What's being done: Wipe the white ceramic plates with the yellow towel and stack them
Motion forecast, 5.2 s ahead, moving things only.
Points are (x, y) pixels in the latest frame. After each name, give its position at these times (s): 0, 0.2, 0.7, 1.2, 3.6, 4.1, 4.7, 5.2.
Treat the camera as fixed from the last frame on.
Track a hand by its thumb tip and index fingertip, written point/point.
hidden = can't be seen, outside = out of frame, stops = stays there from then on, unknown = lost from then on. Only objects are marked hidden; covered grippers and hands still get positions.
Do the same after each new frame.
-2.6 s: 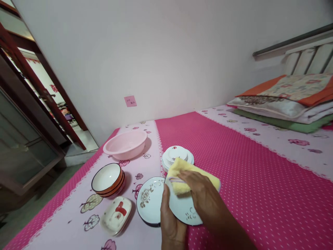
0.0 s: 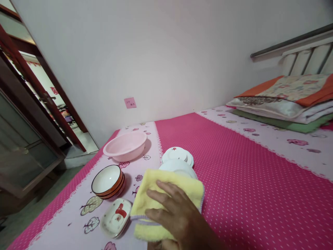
yellow towel: (165, 201) (170, 194) (191, 181) (183, 180) (188, 177) (181, 186) (171, 190) (184, 203)
white floral plate with dark rim: (177, 179) (181, 179) (176, 192) (177, 206) (181, 204) (162, 188) (174, 182) (160, 188)
left hand: (163, 203)/(162, 183) (160, 194)/(164, 179) (175, 203)/(169, 179) (157, 188)/(166, 178) (179, 201)/(173, 179) (138, 191)/(151, 175) (154, 192)/(164, 179) (138, 190)/(152, 177)
right hand: (165, 226)/(147, 214) (171, 217)/(150, 195) (189, 176)/(186, 155) (174, 193)/(161, 175) (183, 190)/(171, 168) (174, 186)/(168, 170) (161, 213)/(149, 199) (182, 219)/(169, 216)

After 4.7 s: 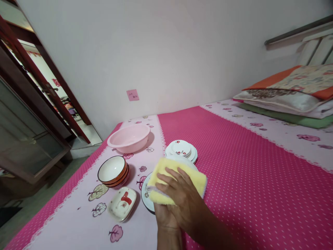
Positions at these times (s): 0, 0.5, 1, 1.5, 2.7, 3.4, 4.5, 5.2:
yellow towel: (176, 181) (189, 193) (204, 190) (219, 189) (195, 163) (220, 172) (193, 196) (215, 167)
white floral plate with dark rim: (178, 174) (164, 179) (173, 180) (195, 171) (188, 186) (179, 178) (172, 181) (176, 183)
left hand: (158, 182)/(168, 170) (142, 180)/(157, 168) (150, 180)/(159, 170) (176, 173)/(171, 164) (169, 176)/(176, 167) (154, 178)/(165, 167) (153, 178)/(162, 170) (148, 178)/(161, 168)
right hand: (166, 201)/(154, 188) (188, 208)/(174, 205) (199, 161)/(192, 162) (206, 161)/(204, 157) (195, 176)/(180, 164) (216, 158)/(213, 158) (197, 196)/(185, 200) (219, 157)/(216, 152)

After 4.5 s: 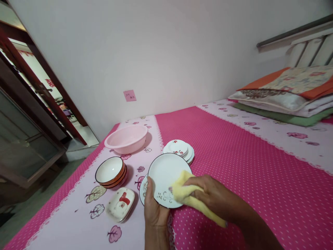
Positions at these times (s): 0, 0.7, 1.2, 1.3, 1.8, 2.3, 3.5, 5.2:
yellow towel: (190, 193) (210, 164) (178, 175) (173, 182) (199, 185) (216, 203) (192, 211) (218, 192)
white floral plate with dark rim: (170, 180) (174, 182) (189, 187) (188, 186) (177, 182) (172, 181) (166, 172) (219, 159)
left hand: (151, 177)/(160, 169) (147, 178)/(159, 168) (160, 177)/(171, 168) (161, 177)/(170, 169) (157, 176)/(164, 169) (149, 179)/(155, 169) (143, 179)/(147, 168) (144, 176)/(151, 165)
right hand: (194, 193)/(182, 197) (214, 155)/(211, 150) (180, 178)/(170, 167) (179, 186)/(166, 176) (204, 181)/(199, 183) (199, 180)/(189, 175) (178, 179)/(170, 178) (220, 169)/(219, 174)

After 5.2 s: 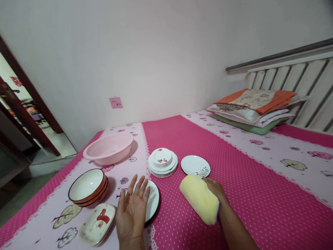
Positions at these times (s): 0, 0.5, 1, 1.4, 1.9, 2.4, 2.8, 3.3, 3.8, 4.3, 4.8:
yellow towel: (199, 198) (198, 197) (196, 198) (193, 198) (189, 199) (174, 201) (176, 200) (178, 203) (179, 205) (169, 191) (182, 193)
left hand: (126, 189)/(135, 176) (124, 190)/(132, 176) (123, 190)/(130, 177) (125, 187)/(134, 178) (158, 187)/(161, 178) (169, 191)/(162, 180) (169, 192)/(160, 182) (173, 195)/(165, 180) (172, 195)/(164, 176) (167, 194)/(162, 185) (141, 185)/(139, 185)

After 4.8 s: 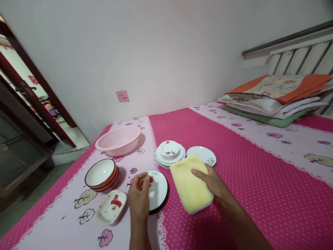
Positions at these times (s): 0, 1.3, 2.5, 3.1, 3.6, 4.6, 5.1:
yellow towel: (190, 183) (183, 194) (183, 194) (184, 188) (187, 176) (169, 176) (164, 193)
white floral plate with dark rim: (155, 190) (152, 190) (152, 182) (150, 181) (155, 180) (169, 186) (173, 182)
left hand: (150, 175)/(148, 174) (137, 194)/(134, 197) (138, 182)/(142, 176) (128, 182)/(138, 172) (134, 179)/(142, 170) (149, 175)/(160, 167) (149, 175)/(164, 172)
right hand: (191, 170)/(190, 165) (177, 181)/(177, 179) (177, 182)/(176, 180) (182, 175)/(182, 173) (188, 167)/(189, 165) (170, 184)/(165, 168) (172, 201)/(158, 199)

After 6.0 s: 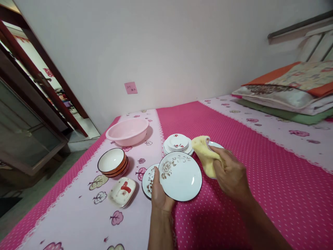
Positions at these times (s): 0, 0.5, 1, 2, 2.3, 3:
yellow towel: (206, 156) (177, 178) (185, 164) (175, 192) (211, 156) (188, 166)
right hand: (217, 159)/(207, 147) (184, 194)/(166, 186) (185, 174)/(171, 165) (177, 188)/(172, 193) (217, 150)/(215, 145) (189, 166)/(185, 160)

